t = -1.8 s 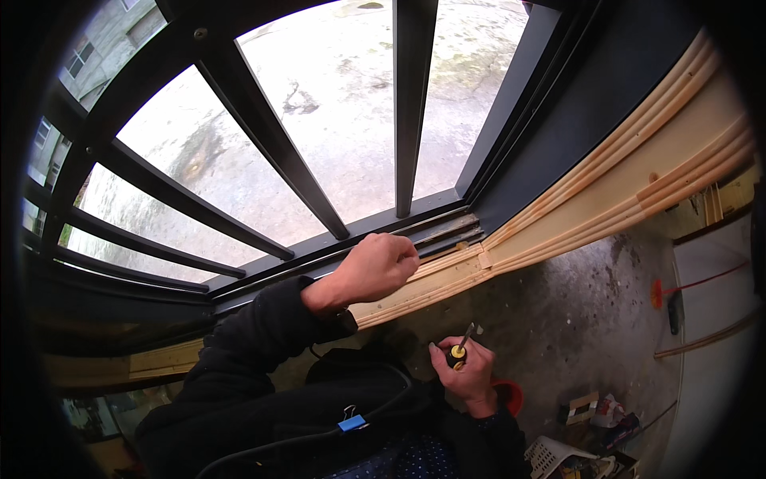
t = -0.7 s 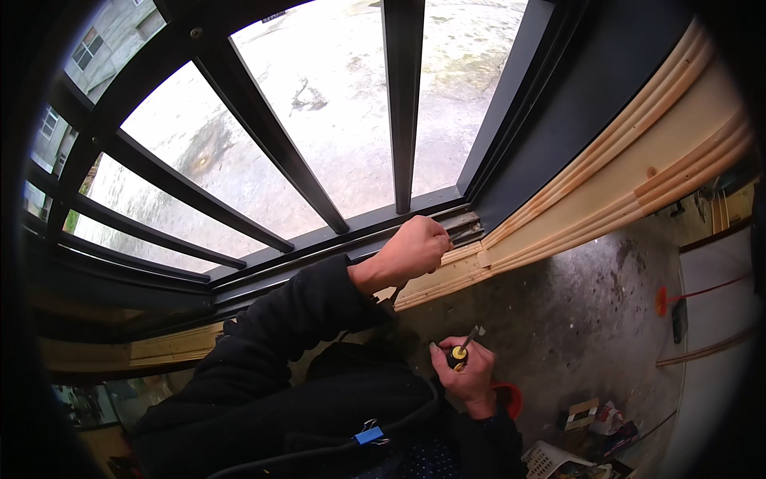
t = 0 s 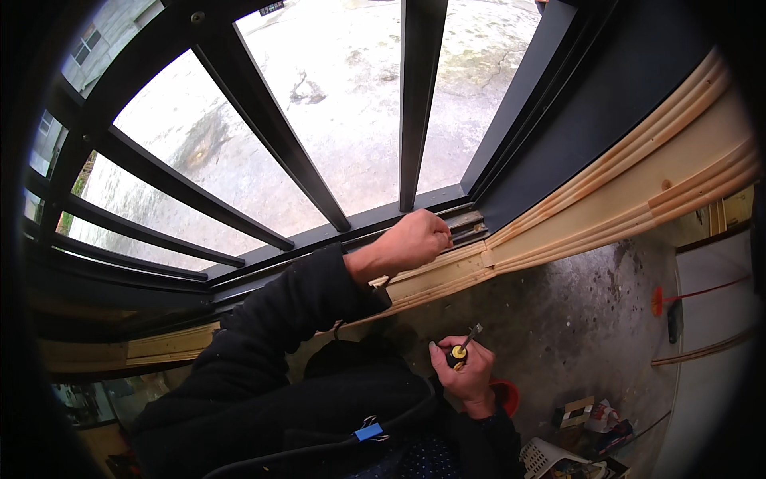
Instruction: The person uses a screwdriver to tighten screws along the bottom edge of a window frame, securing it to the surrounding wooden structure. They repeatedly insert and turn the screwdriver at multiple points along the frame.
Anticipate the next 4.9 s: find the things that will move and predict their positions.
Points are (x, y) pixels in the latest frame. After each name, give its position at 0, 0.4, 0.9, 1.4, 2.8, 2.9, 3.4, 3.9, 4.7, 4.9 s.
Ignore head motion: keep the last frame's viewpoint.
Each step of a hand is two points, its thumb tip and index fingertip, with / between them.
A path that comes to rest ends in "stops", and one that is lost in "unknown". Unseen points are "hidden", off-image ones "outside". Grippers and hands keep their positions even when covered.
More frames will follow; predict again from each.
thin long-handled brush tool: (456, 236) (452, 232) (451, 232) (454, 231) (440, 264) (436, 248) (447, 232) (456, 238) stops
left hand: (443, 236)/(443, 246) (439, 231)/(439, 238) (442, 230)/(442, 245) (445, 232)/(444, 248) (423, 268)/(425, 267) (420, 250)/(421, 253) (432, 243)/(425, 247) (438, 248)/(434, 251) (446, 234)/(447, 247) (446, 234)/(448, 247)

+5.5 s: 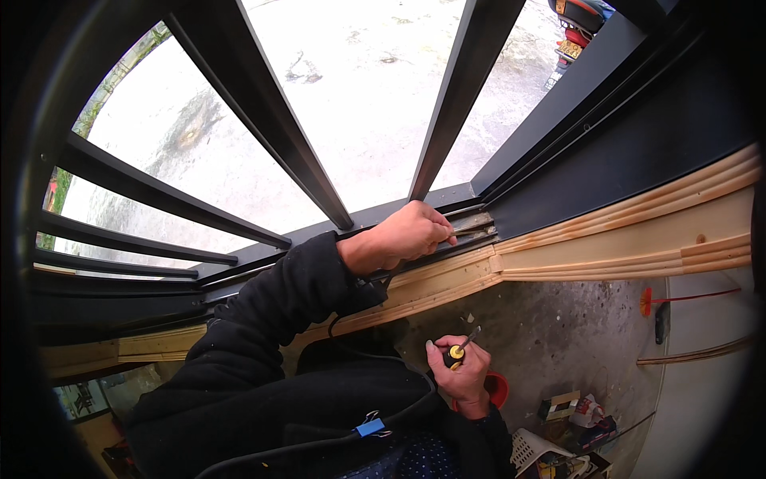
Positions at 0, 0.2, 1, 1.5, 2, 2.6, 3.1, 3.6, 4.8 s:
thin long-handled brush tool: (460, 232) (460, 235) (450, 277) (447, 243) (462, 240) (470, 242) (465, 236) (464, 234) (456, 219)
left hand: (448, 234)/(451, 246) (447, 236)/(450, 247) (433, 284)/(436, 281) (435, 244)/(435, 252) (450, 241)/(451, 245) (449, 259)/(444, 261) (451, 237)/(456, 246) (452, 237)/(458, 247) (443, 228)/(443, 231)

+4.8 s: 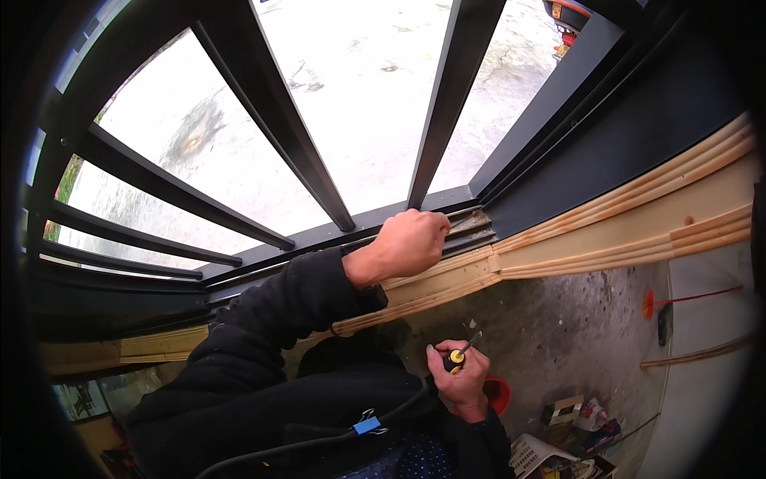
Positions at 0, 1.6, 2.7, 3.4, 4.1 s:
black and yellow screwdriver: (458, 356) hidden hidden (474, 324) (464, 339)
right hand: (429, 349)/(442, 348) (440, 330)/(449, 331) (443, 330)/(451, 330) (442, 333)/(450, 335) (437, 339)/(445, 340)

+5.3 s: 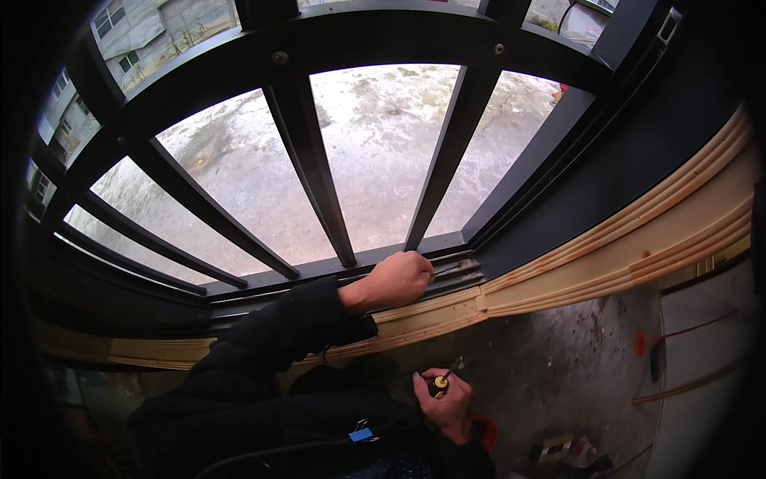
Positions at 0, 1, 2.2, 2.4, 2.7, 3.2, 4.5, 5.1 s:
left hand: (424, 274)/(425, 278) (440, 268)/(443, 279) (428, 275)/(432, 285) (438, 273)/(443, 281) (438, 273)/(441, 283) (442, 274)/(444, 281) (437, 279)/(435, 287) (442, 279)/(440, 286)

